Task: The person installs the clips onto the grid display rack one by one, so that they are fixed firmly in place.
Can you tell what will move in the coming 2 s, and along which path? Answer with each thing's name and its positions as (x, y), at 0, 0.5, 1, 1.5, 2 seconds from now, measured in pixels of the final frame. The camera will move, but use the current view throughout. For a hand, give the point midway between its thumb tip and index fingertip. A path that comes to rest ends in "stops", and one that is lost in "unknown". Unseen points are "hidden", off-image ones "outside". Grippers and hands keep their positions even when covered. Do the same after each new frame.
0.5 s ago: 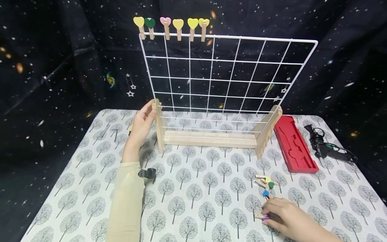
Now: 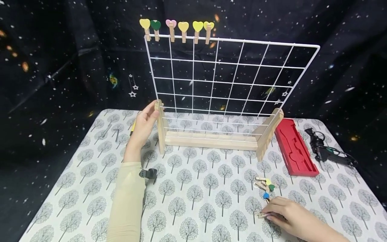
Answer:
purple heart wooden clip: (264, 215) (260, 222) (251, 185) (234, 84) (225, 32)
right hand: (259, 213) (253, 220) (244, 181) (229, 86) (220, 34)

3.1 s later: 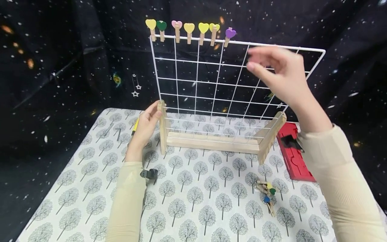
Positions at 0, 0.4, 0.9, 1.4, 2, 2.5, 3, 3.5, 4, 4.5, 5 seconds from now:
pale lilac heart wooden clip: (262, 189) (262, 189) (262, 189) (258, 190) (259, 193) (262, 183) (250, 133) (248, 43) (240, 36) stops
right hand: (246, 63) (256, 149) (259, 188) (252, 189) (253, 193) (258, 186) (247, 133) (246, 44) (237, 35) (234, 36) (244, 45)

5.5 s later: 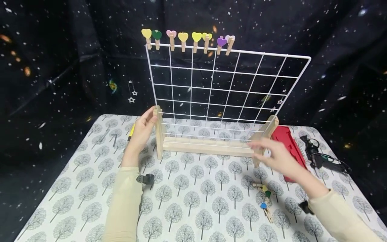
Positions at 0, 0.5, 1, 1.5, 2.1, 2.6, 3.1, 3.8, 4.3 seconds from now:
yellow heart wooden clip: (264, 188) (264, 188) (263, 188) (260, 187) (261, 187) (263, 178) (257, 113) (249, 44) (243, 47)
right hand: (247, 148) (260, 185) (260, 185) (257, 188) (256, 186) (259, 174) (251, 112) (243, 43) (238, 47)

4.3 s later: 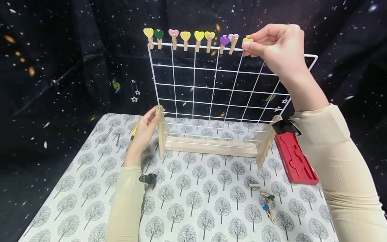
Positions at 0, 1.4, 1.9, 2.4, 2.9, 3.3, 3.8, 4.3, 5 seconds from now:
teal heart wooden clip: (255, 185) (255, 185) (255, 185) (257, 185) (258, 186) (257, 187) (254, 182) (267, 107) (259, 45)
right hand: (241, 46) (250, 167) (254, 185) (253, 183) (255, 185) (253, 186) (249, 181) (263, 110) (257, 44)

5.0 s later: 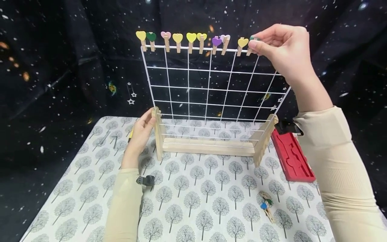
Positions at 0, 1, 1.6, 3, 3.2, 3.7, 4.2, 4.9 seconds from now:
dark green heart wooden clip: (267, 199) (267, 199) (267, 199) (267, 199) (268, 197) (270, 180) (273, 98) (269, 44)
right hand: (249, 44) (258, 69) (252, 174) (264, 199) (265, 197) (265, 176) (271, 93) (268, 39)

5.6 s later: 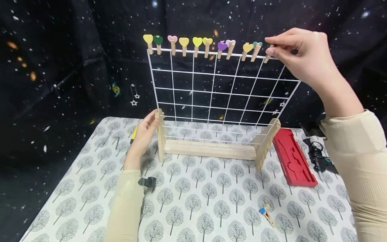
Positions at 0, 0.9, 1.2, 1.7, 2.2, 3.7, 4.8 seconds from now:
blue heart wooden clip: (264, 212) (264, 212) (264, 212) (264, 213) hidden (296, 55) (283, 52)
right hand: (263, 49) (265, 160) (266, 196) (260, 209) (257, 210) (292, 55) (281, 49)

